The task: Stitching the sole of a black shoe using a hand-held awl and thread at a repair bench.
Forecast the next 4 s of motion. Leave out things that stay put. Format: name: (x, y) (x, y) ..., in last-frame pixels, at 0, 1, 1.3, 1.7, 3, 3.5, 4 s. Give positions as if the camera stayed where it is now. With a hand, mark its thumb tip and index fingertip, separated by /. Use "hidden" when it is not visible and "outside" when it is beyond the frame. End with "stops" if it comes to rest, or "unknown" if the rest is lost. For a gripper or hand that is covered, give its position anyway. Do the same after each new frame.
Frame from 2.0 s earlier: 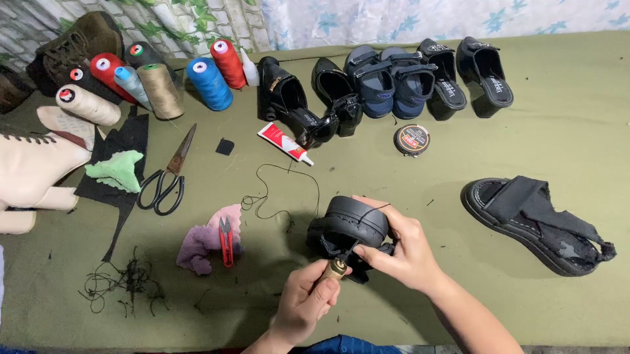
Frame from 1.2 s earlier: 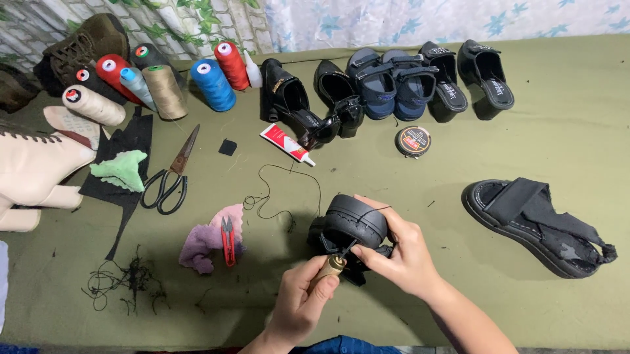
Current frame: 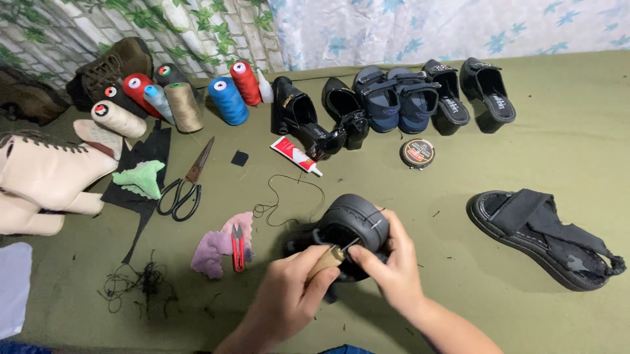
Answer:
black thick-soled sandal: (345, 234) (351, 211) (344, 212) (347, 211) stops
wooden-handled awl: (331, 258) (326, 228) (320, 229) (324, 224) (331, 219) (335, 221) (328, 223)
long black stitching thread: (293, 189) (367, 184) (380, 192) (382, 167) (377, 181) (378, 185) (378, 186)
left hand: (330, 268)/(334, 261) (326, 238)/(327, 223) (320, 238)/(323, 224) (322, 234)/(326, 220) (335, 229)/(330, 210) (338, 231)/(334, 214) (331, 233)/(327, 214)
right hand: (352, 246)/(361, 214) (379, 190)/(364, 190) (398, 192)/(399, 201) (449, 124)/(447, 135) (375, 186)/(375, 185) (379, 192)/(384, 180) (377, 196)/(386, 185)

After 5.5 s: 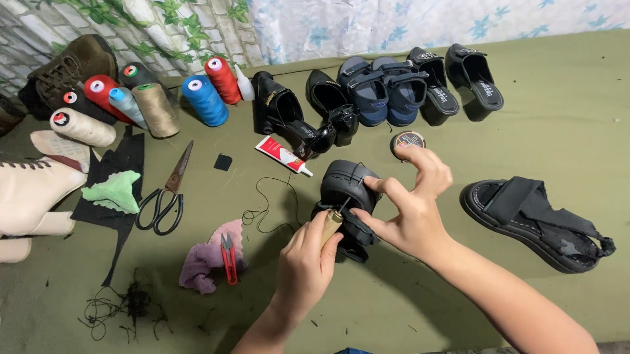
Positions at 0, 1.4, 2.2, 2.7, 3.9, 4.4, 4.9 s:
wooden-handled awl: (333, 221) (326, 231) (326, 234) (322, 235) (326, 260) (327, 255) (324, 249)
left hand: (337, 234)/(328, 213) (333, 249)/(318, 224) (328, 251)/(338, 230) (325, 251)/(327, 224) (327, 274)/(324, 250) (328, 269)/(326, 247) (329, 263)/(320, 239)
right hand: (353, 206)/(372, 187) (350, 204)/(362, 184) (348, 201)/(358, 179) (348, 196)/(354, 175) (370, 202)/(404, 158) (368, 212)/(401, 173) (369, 211)/(390, 179)

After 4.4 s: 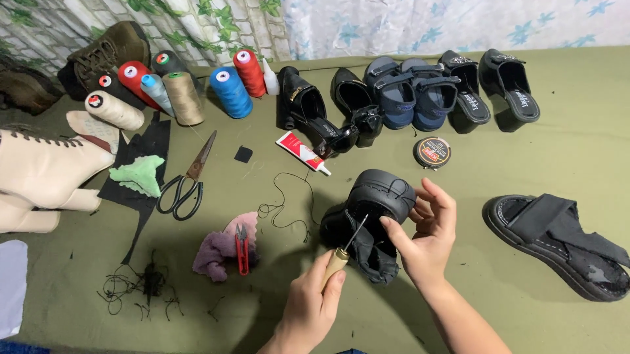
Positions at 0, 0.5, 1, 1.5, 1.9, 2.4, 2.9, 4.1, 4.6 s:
wooden-handled awl: (339, 259) (337, 253) (342, 261) (354, 270) (355, 271) (358, 265) (360, 256) (330, 238) (328, 240)
left hand: (338, 274)/(338, 251) (341, 267)/(333, 242) (344, 277)/(341, 257) (358, 285)/(363, 280) (358, 285)/(360, 288) (364, 277)/(364, 286) (364, 268)/(367, 245) (328, 249)/(327, 229) (324, 250)/(332, 234)
right hand: (385, 220)/(424, 183) (386, 219)/(411, 188) (383, 218)/(408, 185) (390, 217)/(410, 184) (385, 218)/(408, 188) (388, 218)/(412, 190) (391, 219)/(416, 190) (388, 222)/(409, 190) (386, 225)/(405, 192)

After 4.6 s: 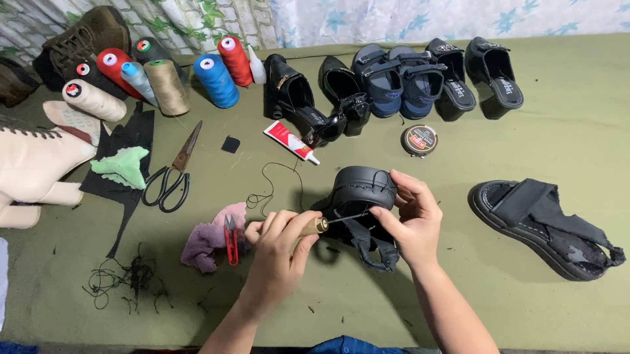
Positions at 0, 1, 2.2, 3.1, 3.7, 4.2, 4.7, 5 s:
black thick-soled sandal: (361, 214) (360, 221) (372, 240) (365, 245) (361, 244) (364, 248) (348, 279) (352, 320)
wooden-handled awl: (317, 225) hidden (324, 222) (385, 258) (384, 259) (367, 251) (316, 260) (287, 300)
long black stitching thread: (280, 181) hidden (399, 232) (418, 238) (418, 239) (405, 235) (422, 237) (390, 272)
right hand: (374, 209)/(393, 176) (393, 205)/(418, 185) (419, 224)/(416, 229) (509, 232)/(504, 243) (508, 230)/(504, 244) (513, 241)/(520, 240) (390, 258)/(392, 245) (361, 329)/(389, 297)

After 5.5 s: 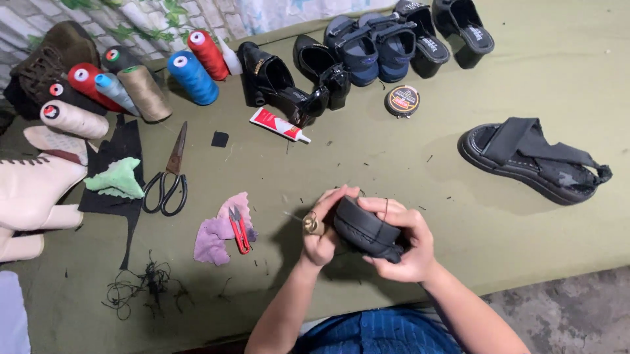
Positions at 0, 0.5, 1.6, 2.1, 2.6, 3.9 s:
black thick-soled sandal: (366, 229) (376, 232) (353, 207) (365, 241) (349, 234) (368, 246)
wooden-handled awl: (311, 225) (325, 223) (305, 216) (339, 227) (297, 223) (148, 221)
long black stitching thread: (385, 209) (390, 214) (383, 169) (419, 230) (390, 209) (231, 213)
left hand: (342, 219)/(347, 190) (355, 211)/(361, 187) (326, 206)/(318, 166) (348, 236)/(339, 201) (304, 227)/(303, 212) (163, 216)/(181, 229)
right hand: (362, 262)/(381, 221) (393, 222)/(396, 220) (411, 151)/(404, 156) (506, 229)/(508, 225) (531, 234)/(529, 226) (419, 267)/(427, 277)

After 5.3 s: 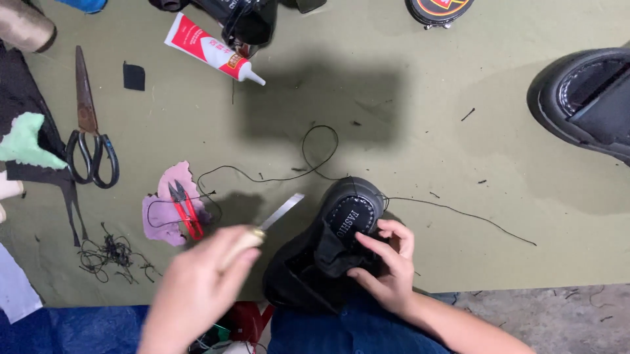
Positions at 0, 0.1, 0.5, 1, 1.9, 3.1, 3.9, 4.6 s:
black thick-soled sandal: (330, 246) (335, 242) (337, 233) (339, 230) (337, 228) (343, 223) (276, 338) (258, 329)
wooden-handled awl: (249, 241) (289, 239) (322, 242) (326, 242) (328, 245) (347, 220) outside (219, 348)
long black stitching thread: (320, 172) (320, 172) (320, 172) (320, 172) (320, 172) (320, 172) (330, 269) (312, 247)
left hand: (254, 256)/(254, 233) (289, 255)/(289, 230) (320, 258)/(314, 238) (324, 257)/(317, 236) (327, 260)/(313, 231) (347, 234)/(333, 229) outside/(234, 348) outside/(217, 334)
right hand: (351, 270)/(362, 238) (349, 269)/(357, 241) (342, 262)/(348, 251) (345, 259)/(345, 251) (351, 253)/(344, 251) (357, 260)/(349, 256) outside outside

